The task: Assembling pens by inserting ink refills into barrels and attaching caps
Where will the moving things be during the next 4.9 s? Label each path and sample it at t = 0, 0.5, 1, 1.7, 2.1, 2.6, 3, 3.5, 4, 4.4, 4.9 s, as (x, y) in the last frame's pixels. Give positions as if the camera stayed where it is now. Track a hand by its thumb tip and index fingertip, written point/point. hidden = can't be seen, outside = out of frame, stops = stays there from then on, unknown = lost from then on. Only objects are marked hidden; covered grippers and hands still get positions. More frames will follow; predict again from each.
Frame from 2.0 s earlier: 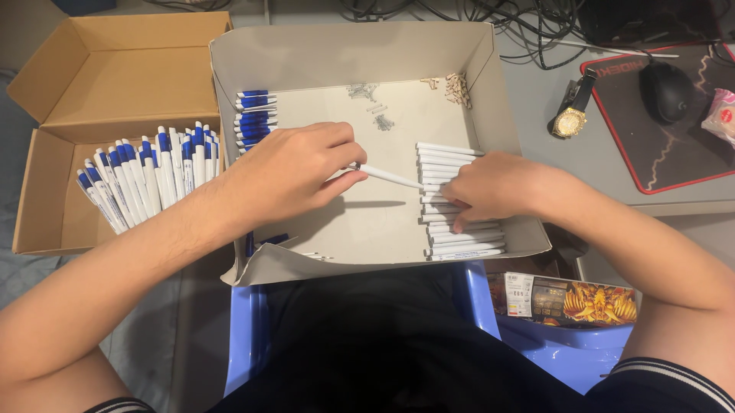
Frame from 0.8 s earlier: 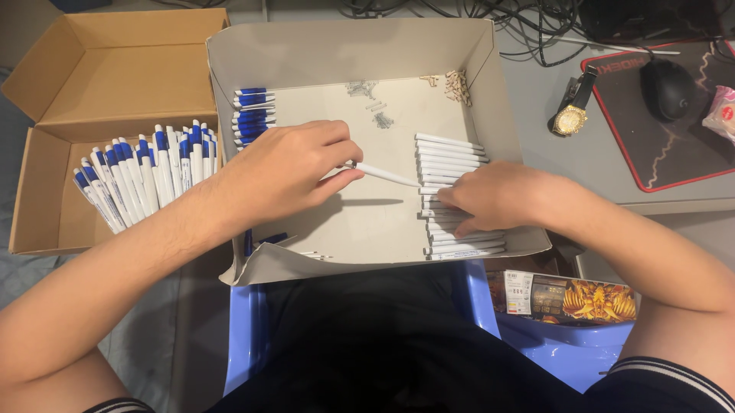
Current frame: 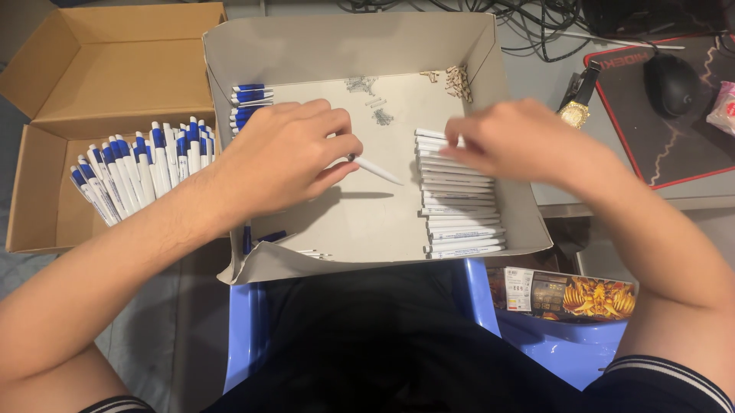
white pen barrel: (376, 170) (367, 167) (369, 169) (360, 171) (369, 173) stops
small pen mechanism insert: hidden hidden hidden hidden hidden (395, 143) (380, 158) (379, 155) stops
left hand: (346, 162)/(337, 158) (345, 151)/(336, 151) (344, 156)/(338, 156) (348, 160)/(343, 157) (364, 171)/(363, 161) (375, 170)/(368, 167) (379, 171)/(370, 166) (380, 168)/(371, 164) (380, 168)/(371, 165) (380, 167)/(371, 166) (373, 165)/(373, 165)
right hand: (455, 154)/(458, 147) (458, 78)/(466, 88) (465, 82)/(472, 90) (433, 132)/(441, 130) (422, 149)/(427, 153) (400, 141)/(397, 143) (392, 157)/(384, 155) (386, 155)/(377, 153) (387, 154)/(378, 153) (386, 155)/(379, 154) (386, 147)/(379, 151)

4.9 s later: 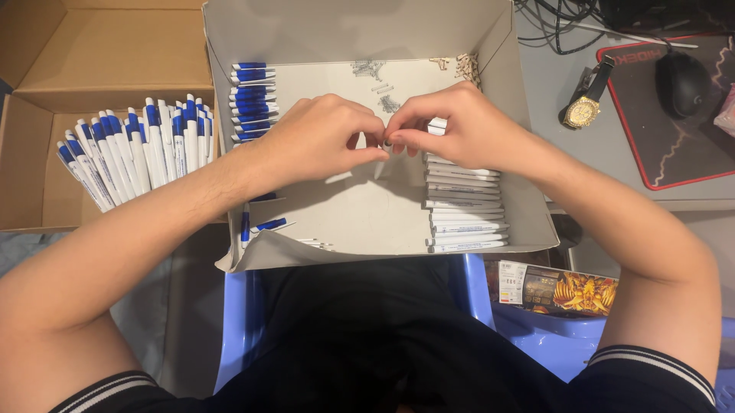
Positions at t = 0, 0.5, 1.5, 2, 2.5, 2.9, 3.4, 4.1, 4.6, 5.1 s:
white pen barrel: (381, 163) (382, 163) (381, 163) (381, 162) (381, 161) (383, 162) (385, 160) (419, 114) (420, 126) (416, 135)
blue pen cap with clicker: hidden hidden hidden hidden hidden hidden hidden (334, 96) (352, 119) (362, 132)
left hand: (381, 155)/(380, 155) (380, 156)/(380, 157) (377, 156)/(378, 157) (275, 49)/(278, 48) (231, 66)/(240, 75) (233, 69)/(242, 77) (238, 68)/(242, 68) (338, 108)/(343, 90) (356, 134)/(356, 115) (369, 148)/(373, 128)
right hand: (396, 138)/(389, 142) (394, 139)/(387, 143) (390, 138)/(386, 142) (387, 144)/(385, 139) (383, 149)/(383, 132) (394, 155)/(390, 146) (391, 159)/(385, 154) (407, 116)/(395, 113) (403, 129)/(391, 122) (399, 142)/(386, 134)

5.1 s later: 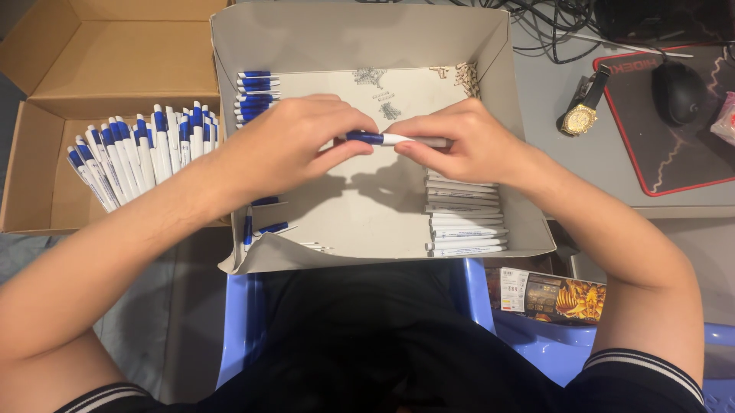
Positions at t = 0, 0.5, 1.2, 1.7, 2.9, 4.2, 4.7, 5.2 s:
white pen barrel: (416, 141) (420, 153) (419, 167) (424, 171) (399, 179) stops
blue pen cap with clicker: (363, 138) (363, 158) (373, 170) (379, 178) (337, 184) (339, 181) (337, 179) (340, 185)
left hand: (370, 154)/(374, 134) (374, 168)/(386, 153) (376, 178)/(392, 164) (381, 185)/(396, 168) (351, 188)/(361, 184) (352, 189)/(363, 171) (351, 184)/(361, 182) (353, 190)/(365, 179)
right hand: (399, 147)/(387, 140) (403, 145)/(395, 143) (406, 170)/(409, 167) (402, 173)/(409, 181) (443, 178)/(439, 179) (446, 172)/(440, 182) (449, 172)/(454, 169) (445, 174)/(452, 178)

